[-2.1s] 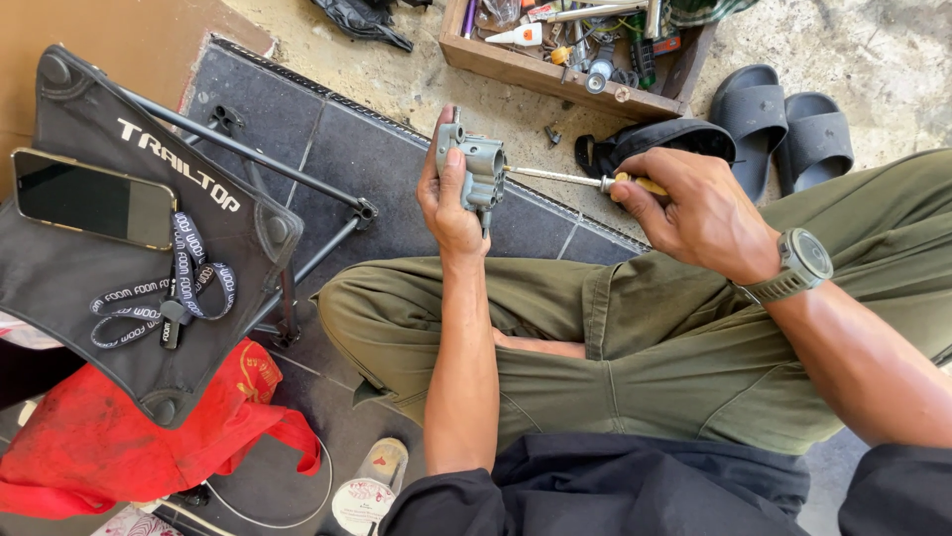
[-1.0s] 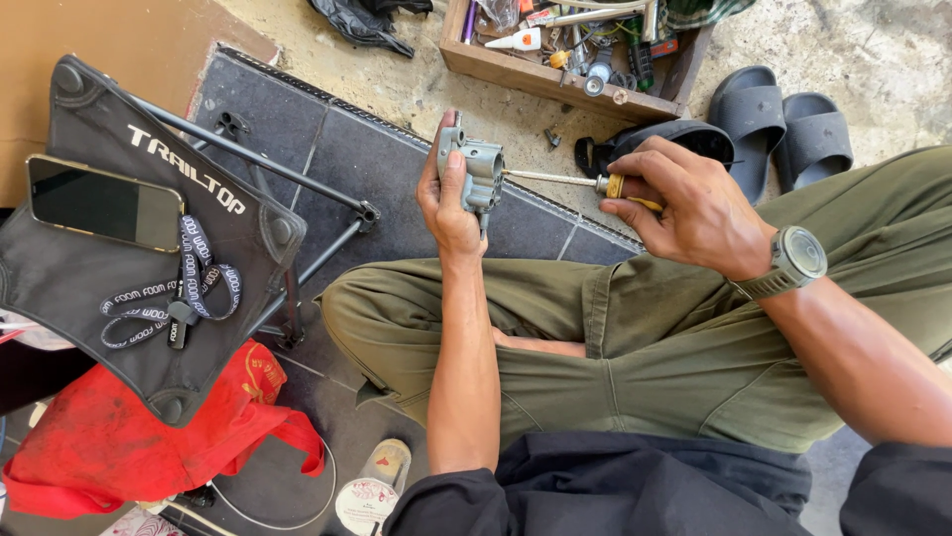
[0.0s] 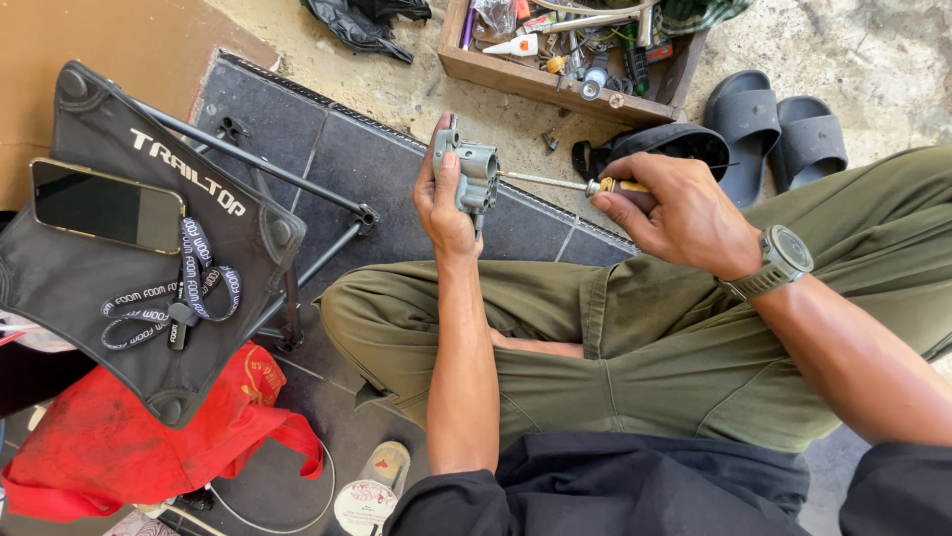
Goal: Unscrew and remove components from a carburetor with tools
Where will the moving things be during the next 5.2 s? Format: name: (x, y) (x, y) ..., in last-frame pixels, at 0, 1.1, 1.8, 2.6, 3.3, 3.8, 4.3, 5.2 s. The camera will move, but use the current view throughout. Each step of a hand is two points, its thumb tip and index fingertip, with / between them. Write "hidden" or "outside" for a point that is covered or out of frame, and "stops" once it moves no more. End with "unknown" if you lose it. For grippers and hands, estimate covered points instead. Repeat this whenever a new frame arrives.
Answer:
left hand: (445, 152)/(437, 114) (444, 153)/(435, 118) (444, 153)/(434, 116) (450, 153)/(442, 120) (455, 157)/(447, 123) (466, 155)/(457, 123) stops

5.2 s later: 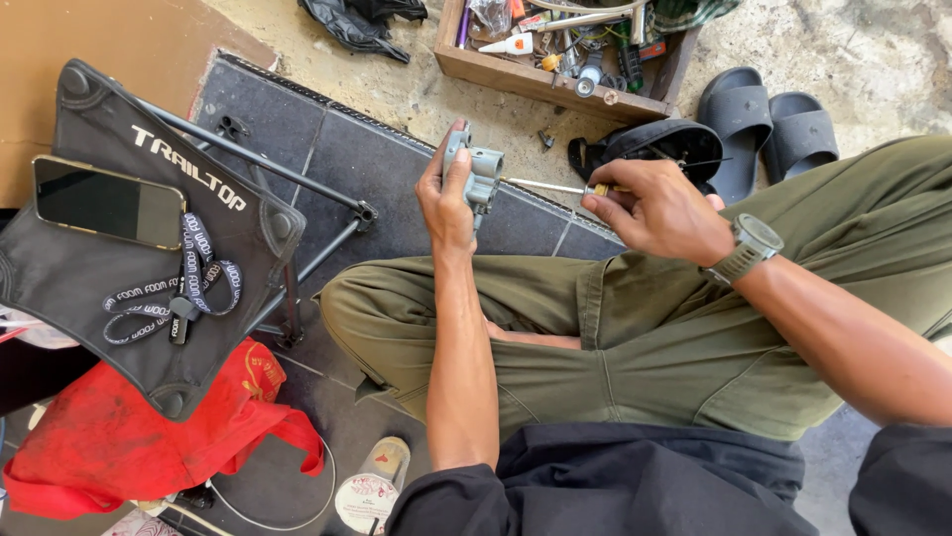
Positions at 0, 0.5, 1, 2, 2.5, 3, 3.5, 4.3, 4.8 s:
yellow-handled screwdriver: (593, 191) (642, 104) (655, 77) (656, 57) (657, 57) (661, 53) (703, 28) (575, 36) (581, 22)
gray carburetor cap with orange plunger: (550, 63) (550, 63) (550, 63) (550, 63) (550, 63) (550, 63) (550, 63) (550, 63) (557, 44)
left hand: (468, 149)/(458, 117) (425, 145)/(438, 117) (437, 142)/(467, 108) (431, 139)/(471, 110) (441, 139)/(479, 109) (442, 137)/(478, 108) (434, 139)/(471, 109) (441, 138)/(479, 113) (445, 138)/(483, 112)
right hand: (589, 201)/(589, 185) (649, 106)/(638, 101) (657, 67)/(652, 71) (663, 49)/(648, 43) (664, 51)/(648, 40) (662, 43)/(652, 36) (702, 5)/(696, 2) (563, 60)/(583, 61) (569, 49)/(583, 51)

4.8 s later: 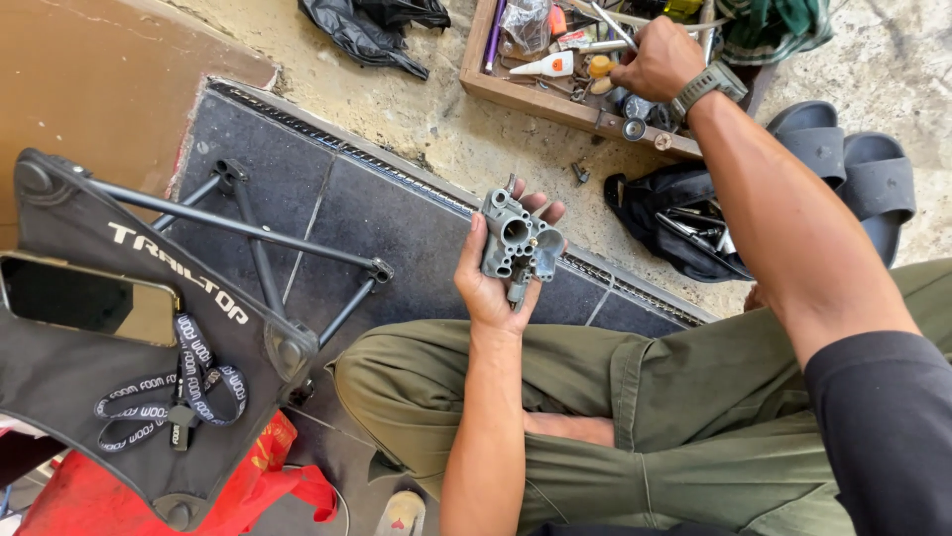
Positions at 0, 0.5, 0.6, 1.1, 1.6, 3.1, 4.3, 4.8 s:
gray metal carburetor body: (516, 246) (520, 260) (523, 270) (546, 283) (563, 276) (560, 259) (550, 269) (493, 265)
yellow-handled screwdriver: (631, 42) (719, 21) (732, 54) (766, 282) (740, 291) (654, 326) (722, 307) (736, 127)
gray carburetor cap with orange plunger: (601, 70) (683, 43) (692, 84) (693, 294) (665, 313) (622, 340) (596, 287) (529, 262)
left hand: (475, 217)/(520, 185) (480, 234)/(525, 204) (484, 244)/(530, 214) (507, 261)/(555, 223) (527, 251)/(574, 215) (514, 244)/(546, 204) (505, 249)/(552, 214) (453, 256)/(493, 221)
right hand: (614, 72)/(630, 76) (694, 33)/(716, 28) (707, 75)/(728, 73) (710, 280)/(716, 264) (680, 298)/(692, 268) (600, 335)/(610, 294) (667, 310)/(671, 290) (706, 131)/(688, 144)

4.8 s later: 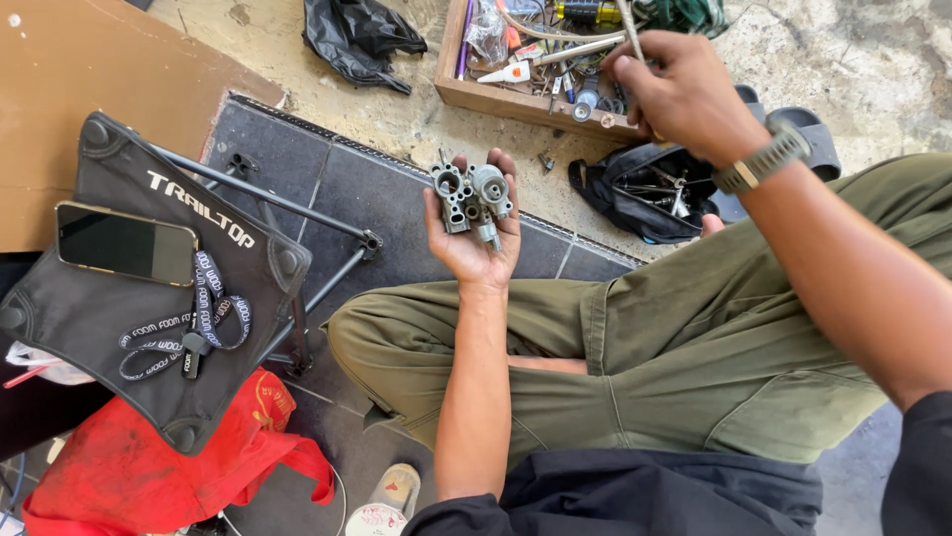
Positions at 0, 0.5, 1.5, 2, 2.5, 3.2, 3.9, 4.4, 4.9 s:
gray metal carburetor body: (463, 199) (468, 188) (491, 193) (513, 194) (498, 182) (499, 181) (493, 184) (492, 184) (484, 224)
yellow-handled screwdriver: (638, 57) (568, 80) (582, 76) (611, 165) (588, 188) (563, 192) (567, 189) (557, 192) (666, 168)
gray carburetor cap with orange plunger: (489, 186) (497, 180) (523, 193) (549, 197) (535, 181) (534, 177) (528, 182) (526, 181) (518, 218)
left hand: (428, 193)/(460, 161) (433, 181)/(463, 151) (455, 180)/(490, 153) (475, 181)/(511, 155) (458, 172)/(490, 149) (459, 172)/(492, 152) (451, 174)/(479, 146) (450, 175)/(479, 145) (446, 219)/(479, 188)
right hand: (616, 62)/(607, 79) (549, 108)/(568, 84) (540, 85)/(541, 83) (566, 180)/(559, 164) (559, 195)/(554, 191) (556, 196)/(557, 190) (556, 202)/(557, 194) (548, 210)/(560, 199) (644, 177)/(626, 121)

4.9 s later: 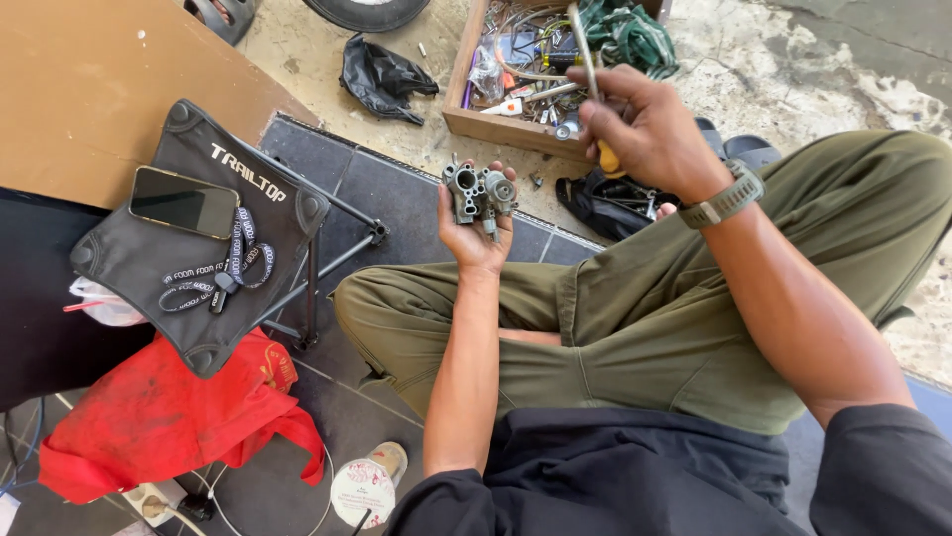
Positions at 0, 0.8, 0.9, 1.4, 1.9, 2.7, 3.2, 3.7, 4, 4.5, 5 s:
gray metal carburetor body: (473, 195) (460, 198) (462, 196) (432, 203) (431, 191) (449, 179) (453, 181) (464, 190) (493, 188) stops
yellow-handled screwdriver: (598, 107) (668, 63) (654, 72) (506, 209) (532, 245) stops
green and black screwdriver: (596, 110) (596, 110) (596, 110) (596, 110) (596, 110) (601, 98) (605, 91) (647, 11) (643, 40) (598, 127) (584, 133)
gray carburetor cap with orange plunger: (501, 191) (485, 191) (487, 191) (455, 192) (450, 179) (470, 173) (476, 173) (489, 182) (519, 187) stops
metal T-handle socket wrench: (553, 92) (553, 92) (553, 92) (553, 92) (553, 92) (553, 92) (563, 68) (554, 65) stops
left hand: (441, 189)/(470, 164) (432, 195)/(458, 171) (433, 195)/(460, 170) (404, 197)/(427, 168) (404, 185)/(427, 159) (423, 174)/(446, 152) (426, 177)/(451, 153) (436, 182)/(463, 161) (465, 178)/(494, 159) stops
right hand: (580, 110)/(568, 76) (659, 40)/(657, 51) (645, 54)/(643, 64) (502, 241)/(504, 226) (534, 146)/(544, 148) (586, 114)/(587, 118) (597, 101)/(604, 84) outside outside (597, 140)/(635, 82) (583, 147)/(618, 89)

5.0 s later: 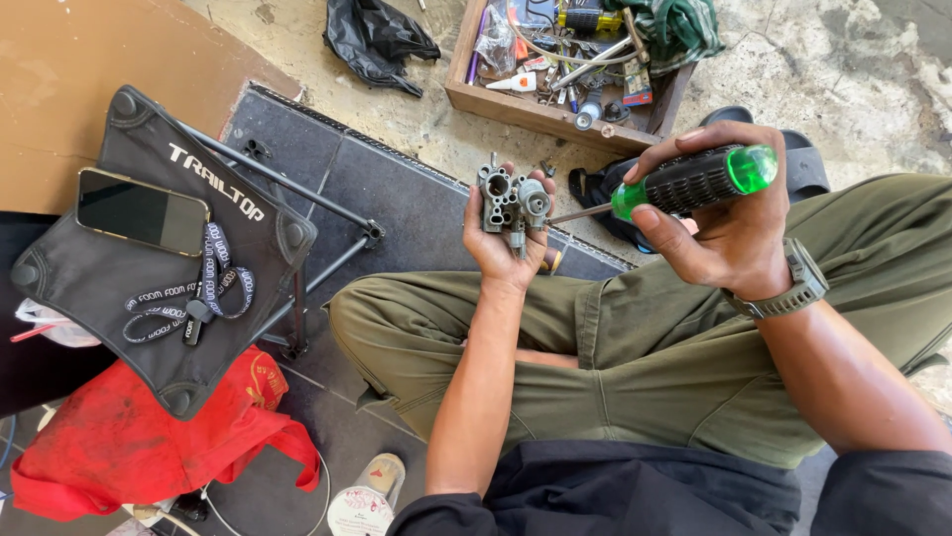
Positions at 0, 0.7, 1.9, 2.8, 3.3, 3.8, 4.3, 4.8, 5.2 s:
green and black screwdriver: (643, 197) (642, 196) (609, 191) (586, 194) (582, 196) (589, 194) (577, 195) stops
right hand: (639, 214)/(694, 148) (646, 212)/(694, 130) (588, 220)/(589, 156) (567, 206)/(566, 207) (572, 213)/(555, 211) (554, 211)/(553, 207) (554, 210)/(546, 203) (560, 205)/(551, 197) (556, 211)/(552, 208)

